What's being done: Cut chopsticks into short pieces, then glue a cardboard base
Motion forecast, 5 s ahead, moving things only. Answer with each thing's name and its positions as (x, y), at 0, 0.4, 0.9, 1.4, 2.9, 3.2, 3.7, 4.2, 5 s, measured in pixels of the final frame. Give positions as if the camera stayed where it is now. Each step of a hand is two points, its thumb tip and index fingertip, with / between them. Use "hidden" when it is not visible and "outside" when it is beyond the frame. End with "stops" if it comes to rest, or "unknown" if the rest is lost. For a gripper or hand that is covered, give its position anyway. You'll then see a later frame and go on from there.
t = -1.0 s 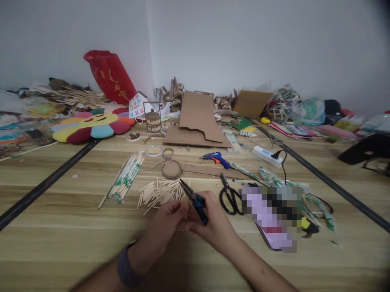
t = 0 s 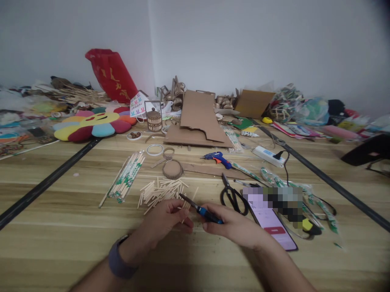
blue-handled pliers: (201, 211) (200, 211) (198, 209) (195, 209) (199, 204) (209, 201) (194, 208) (200, 214) (191, 213)
wooden chopstick length: (182, 208) (184, 208) (183, 207) (181, 207) (176, 185) (190, 205) (189, 212) (188, 221) (183, 205)
left hand: (196, 210)/(192, 216) (197, 212)/(194, 217) (195, 209)/(192, 218) (192, 207)/(188, 220) (178, 190)/(179, 201) (182, 209)/(183, 218) (179, 216)/(185, 219) (198, 212)/(194, 226) (193, 218)/(196, 215)
right hand: (204, 227)/(199, 222) (203, 228)/(200, 223) (206, 228)/(202, 225) (202, 231)/(195, 223) (199, 220)/(194, 210) (202, 204)/(198, 198) (200, 213)/(196, 211) (197, 220)/(196, 222) (188, 226)/(184, 197)

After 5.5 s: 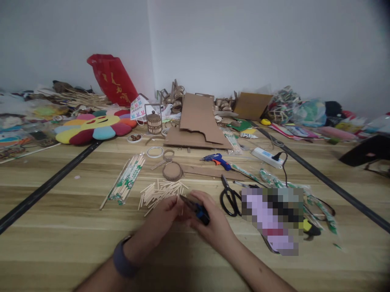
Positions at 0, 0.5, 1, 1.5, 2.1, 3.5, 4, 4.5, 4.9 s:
blue-handled pliers: (197, 209) (208, 195) (222, 191) (218, 194) (212, 200) (250, 163) stops
pile of short chopstick pieces: (162, 193) (170, 198) (171, 198) (162, 194) (159, 193) (155, 194) stops
left hand: (186, 202)/(187, 211) (168, 190)/(170, 187) (162, 183)/(163, 177) (189, 215)/(189, 196) (184, 210)/(185, 194) (183, 220)/(188, 202) (186, 221)/(188, 202) (184, 220)/(189, 203) (181, 218)/(189, 204)
right hand: (188, 219)/(189, 194) (201, 200)/(200, 194) (213, 187)/(211, 187) (208, 191)/(206, 190) (205, 200)/(202, 200) (249, 160)/(245, 161) unknown

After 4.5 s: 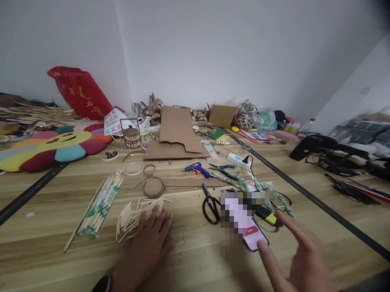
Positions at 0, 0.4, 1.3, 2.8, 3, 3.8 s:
blue hot glue gun: (196, 169) (196, 169) (196, 169) (255, 153) (257, 152) (268, 138)
right hand: (265, 253)/(275, 225) (245, 233)/(260, 214) (247, 222)/(258, 205) (266, 163)/(262, 156) unknown

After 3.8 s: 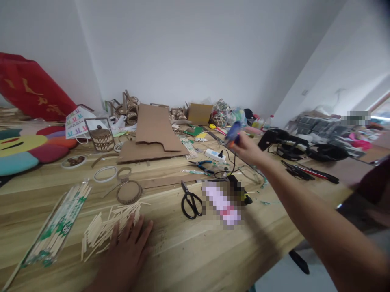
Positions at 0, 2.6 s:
blue hot glue gun: (234, 133) (178, 194)
empty green-printed chopstick wrappers: (245, 170) (259, 169)
right hand: (227, 143)/(227, 139) (258, 174)/(260, 170)

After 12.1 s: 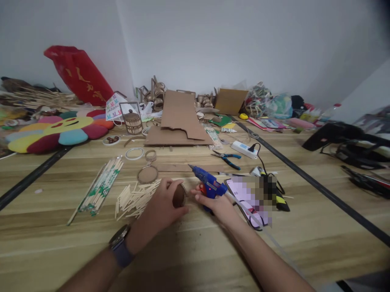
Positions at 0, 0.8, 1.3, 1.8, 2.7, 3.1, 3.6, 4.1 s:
blue hot glue gun: (208, 182) (205, 187) (205, 199) (204, 202) (203, 200) (204, 200) (208, 203) (211, 206)
round cardboard base: (179, 195) (170, 202) (164, 203) (166, 206) (169, 210) (171, 211) (171, 213) (173, 216)
left hand: (185, 206)/(183, 183) (180, 208)/(171, 184) (173, 208)/(166, 187) (177, 213)/(170, 188) (179, 216)/(175, 194) (179, 220)/(174, 196) (177, 227)/(176, 198) (175, 236)/(174, 200)
right hand: (195, 195)/(200, 189) (194, 199)/(196, 197) (193, 207)/(202, 208) (192, 210)/(198, 210) (193, 209)/(198, 211) (196, 206)/(204, 217) (197, 211)/(193, 207) (199, 213)/(196, 207)

